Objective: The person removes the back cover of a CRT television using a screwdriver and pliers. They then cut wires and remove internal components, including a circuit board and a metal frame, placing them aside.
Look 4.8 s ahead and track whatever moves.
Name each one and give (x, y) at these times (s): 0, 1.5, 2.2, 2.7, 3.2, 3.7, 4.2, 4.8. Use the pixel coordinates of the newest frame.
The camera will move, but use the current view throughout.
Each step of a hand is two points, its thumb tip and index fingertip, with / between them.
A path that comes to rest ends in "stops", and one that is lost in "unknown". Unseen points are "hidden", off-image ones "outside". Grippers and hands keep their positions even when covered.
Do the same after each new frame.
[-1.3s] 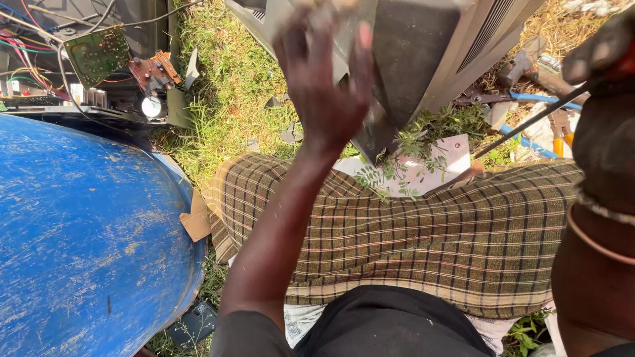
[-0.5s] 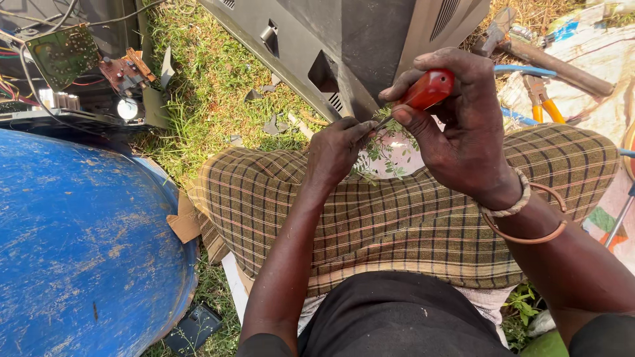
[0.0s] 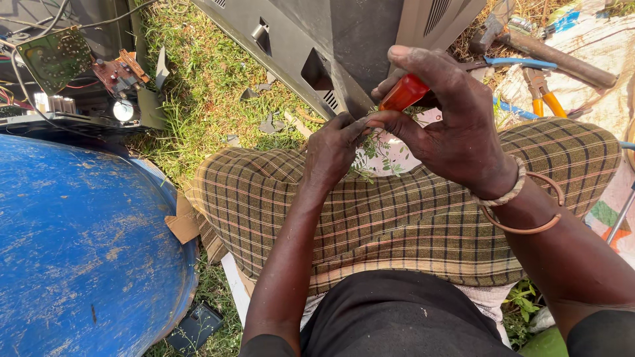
red-handled screwdriver: (395, 99) (421, 104) (451, 119) (445, 127) (394, 110) (383, 114) (372, 117) (334, 90)
right hand: (378, 123)/(406, 65) (446, 103)/(470, 103) (471, 130)/(473, 110) (480, 125)/(466, 106) (440, 134)/(451, 105) (403, 146)/(382, 120) (364, 142)/(366, 116) (392, 121)/(394, 107)

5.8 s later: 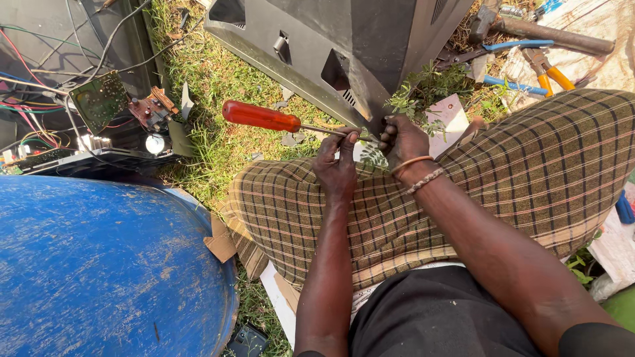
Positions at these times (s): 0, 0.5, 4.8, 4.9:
red-handled screwdriver: (296, 124) (277, 122) (465, 43) (444, 55)
leafy green plant sprig: (409, 104) (404, 111) (409, 135) (409, 135)
right hand: (393, 120)/(395, 126) (431, 109)/(431, 108) outside (479, 15)/outside

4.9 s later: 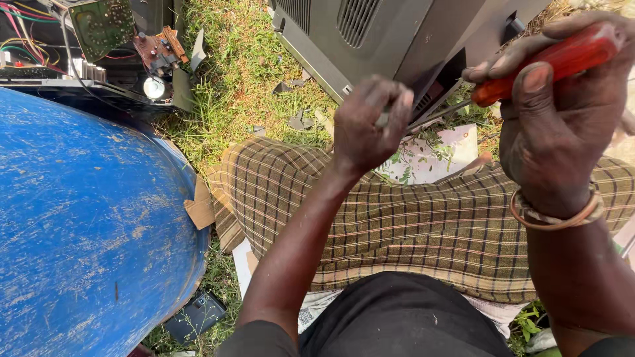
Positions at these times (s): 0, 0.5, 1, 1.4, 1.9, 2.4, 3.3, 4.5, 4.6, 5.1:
red-handled screwdriver: (486, 92) (447, 101) (426, 116) (423, 120) (436, 96) (438, 97) (431, 90) (473, 114) (498, 135) (409, 168)
left hand: (403, 81)/(399, 84) (376, 137)/(392, 126) (387, 138)/(395, 122) (403, 135)/(409, 118) (387, 131)/(381, 122) (387, 142)/(381, 128) (387, 146)/(381, 128) (376, 138)/(378, 136) (376, 141)/(377, 139) outside
right hand: (538, 62)/(549, 43) (474, 92)/(503, 69) (448, 121)/(499, 68) (469, 133)/(448, 108) (406, 118)/(412, 102) (405, 118)/(408, 103) (399, 111)/(403, 96) (431, 129)/(435, 120) (445, 139)/(452, 131) (426, 155)/(434, 146)

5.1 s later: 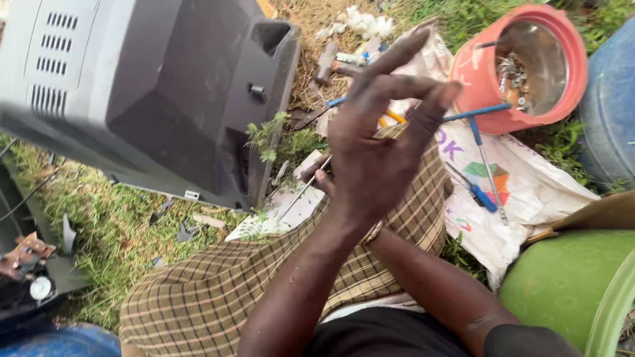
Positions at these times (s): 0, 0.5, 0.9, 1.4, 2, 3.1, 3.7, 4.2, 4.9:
grey plastic TV back cover: (154, 94) (154, 94) (259, 8) outside (231, 7) (225, 28) (189, 8) (115, 8) outside
red-handled screwdriver: (306, 188) (362, 166) (344, 157) stops
left hand: (416, 117)/(404, 113) (302, 64)/(257, 39) (271, 15)/outside outside (202, 143)/(192, 145) (250, 137)/(236, 136) (219, 143)/(208, 135) (65, 49)/(66, 62) outside
right hand: (319, 172)/(323, 163) (353, 164)/(358, 145) (335, 41)/(356, 12) (317, 34)/(348, 15) (354, 13)/(362, 7) (323, 89)/(330, 67) (315, 94)/(321, 75) outside (394, 59)/(363, 58)

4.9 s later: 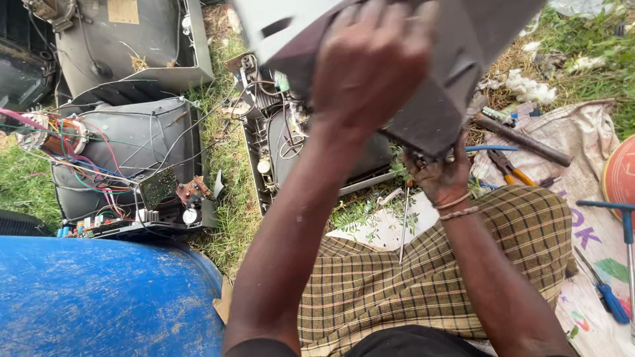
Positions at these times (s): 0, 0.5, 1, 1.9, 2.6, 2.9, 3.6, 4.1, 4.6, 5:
grey plastic TV back cover: (417, 55) outside hidden hidden hidden hidden hidden hidden hidden hidden
CRT television front frame with picture tube: (308, 139) (308, 139) (308, 139) (308, 139) (296, 146) (305, 143) (327, 145) (327, 145) (323, 131) (326, 142)
red-handled screwdriver: (406, 213) (406, 213) (406, 213) (406, 213) (406, 213) (407, 215) (352, 275) (423, 272) (466, 241) (482, 269)
left hand: (409, 28)/(407, 11) (565, 129)/(560, 110) unknown
right hand: (466, 135)/(435, 131) (427, 115)/(405, 107) unknown

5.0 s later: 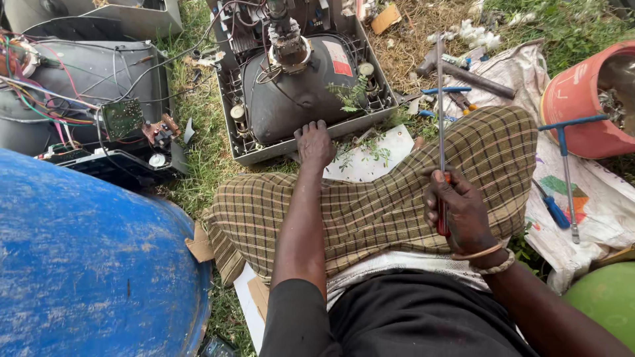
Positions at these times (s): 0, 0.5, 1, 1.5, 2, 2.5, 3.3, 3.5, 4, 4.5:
CRT television front frame with picture tube: (298, 79) (295, 103) stops
red-handled screwdriver: (442, 154) (449, 146) (444, 142) (442, 143) (371, 146) (357, 169) (512, 159) (512, 159) hidden hidden
blue-handled metal snips: (427, 99) (427, 99) (427, 99) (427, 99) (427, 99) (427, 99) (427, 99) (427, 99) (422, 71) (330, 161)
leafy green plant sprig: (349, 97) (378, 135) (363, 140) (356, 155) (331, 180) (327, 184) (317, 177) (298, 197) (249, 189) (244, 189)
left hand: (327, 142)/(321, 126) (380, 148)/(375, 135) (346, 153)/(356, 159) (359, 178)/(341, 171) (348, 176)/(349, 198) (316, 206)/(321, 228) (336, 163)/(308, 171) (321, 178)/(310, 180) (250, 177)/(245, 182) (254, 176)/(255, 181)
right hand: (438, 173)/(422, 175) (451, 164)/(434, 164) (446, 164)/(432, 165) (443, 166)/(430, 167) (360, 157)/(363, 160) (346, 177)/(347, 176) (419, 130)/(410, 87) (418, 124)/(405, 88) (419, 118)/(407, 83) (335, 172)/(337, 173)

